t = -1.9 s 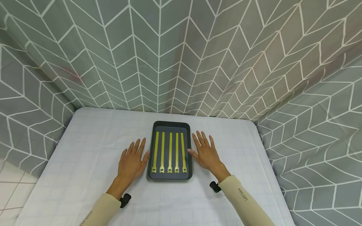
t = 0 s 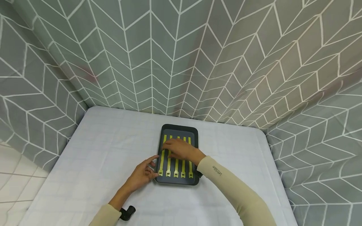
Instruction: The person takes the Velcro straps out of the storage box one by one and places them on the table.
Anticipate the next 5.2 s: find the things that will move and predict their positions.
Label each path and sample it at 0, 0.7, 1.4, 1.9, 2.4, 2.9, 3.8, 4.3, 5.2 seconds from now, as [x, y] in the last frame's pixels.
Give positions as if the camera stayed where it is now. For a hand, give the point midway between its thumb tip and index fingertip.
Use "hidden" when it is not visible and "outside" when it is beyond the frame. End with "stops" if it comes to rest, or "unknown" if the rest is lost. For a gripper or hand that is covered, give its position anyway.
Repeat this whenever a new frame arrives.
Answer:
yellow Velcro strap: [163, 155] [162, 157] [162, 158] [161, 160] [163, 157] [168, 148] [187, 141] [200, 142] [219, 152]
right hand: [163, 155] [159, 159] [160, 160] [158, 158] [161, 154] [166, 148] [180, 139] [195, 138] [215, 147]

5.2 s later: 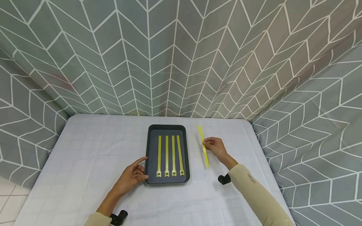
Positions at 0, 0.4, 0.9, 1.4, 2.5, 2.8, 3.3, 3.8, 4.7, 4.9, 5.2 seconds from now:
yellow Velcro strap: [204, 147] [213, 150] [220, 153] [222, 154] [222, 154] [221, 154] [213, 149] stops
right hand: [202, 143] [211, 147] [219, 150] [220, 150] [221, 150] [220, 151] [214, 145] [203, 144] [185, 140] [180, 140] [174, 145]

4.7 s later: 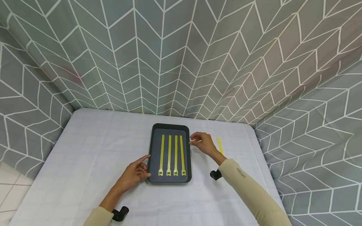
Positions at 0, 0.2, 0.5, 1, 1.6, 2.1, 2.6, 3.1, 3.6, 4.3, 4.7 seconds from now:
right hand: [189, 141] [184, 141] [178, 145] [170, 149] [162, 156] [157, 159] [158, 159] [159, 159] [158, 159] [158, 156] [159, 154]

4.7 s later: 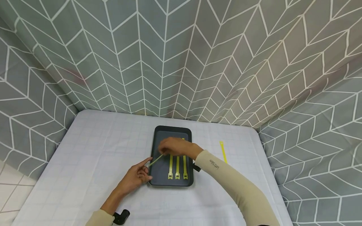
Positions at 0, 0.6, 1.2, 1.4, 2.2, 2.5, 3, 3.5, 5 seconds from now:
yellow Velcro strap: [163, 154] [171, 148] [185, 145] [189, 146] [203, 150] [208, 153] [215, 156] [219, 158] [224, 159]
right hand: [161, 156] [168, 150] [181, 146] [185, 145] [199, 147] [204, 150] [212, 154] [215, 155] [218, 156]

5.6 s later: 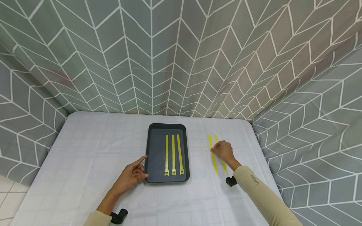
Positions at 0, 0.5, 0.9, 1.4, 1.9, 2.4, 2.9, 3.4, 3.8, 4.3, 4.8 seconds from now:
yellow Velcro strap: [213, 154] [206, 149] stops
right hand: [213, 151] [206, 146] [196, 143] [184, 142] [175, 145] [168, 151] [165, 155] [164, 158] [165, 157] [165, 157] [160, 159]

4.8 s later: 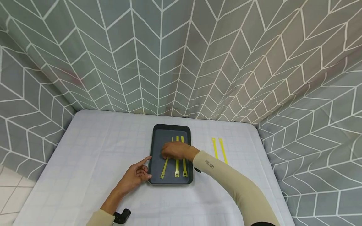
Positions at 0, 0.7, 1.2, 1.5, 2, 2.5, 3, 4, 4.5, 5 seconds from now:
yellow Velcro strap: [167, 159] [165, 158] [163, 150] [166, 148] [177, 142] [182, 140] [192, 142] [202, 151] [206, 154] [209, 155]
right hand: [165, 160] [163, 158] [162, 151] [164, 149] [172, 142] [179, 140] [190, 141] [201, 150] [206, 153] [208, 154]

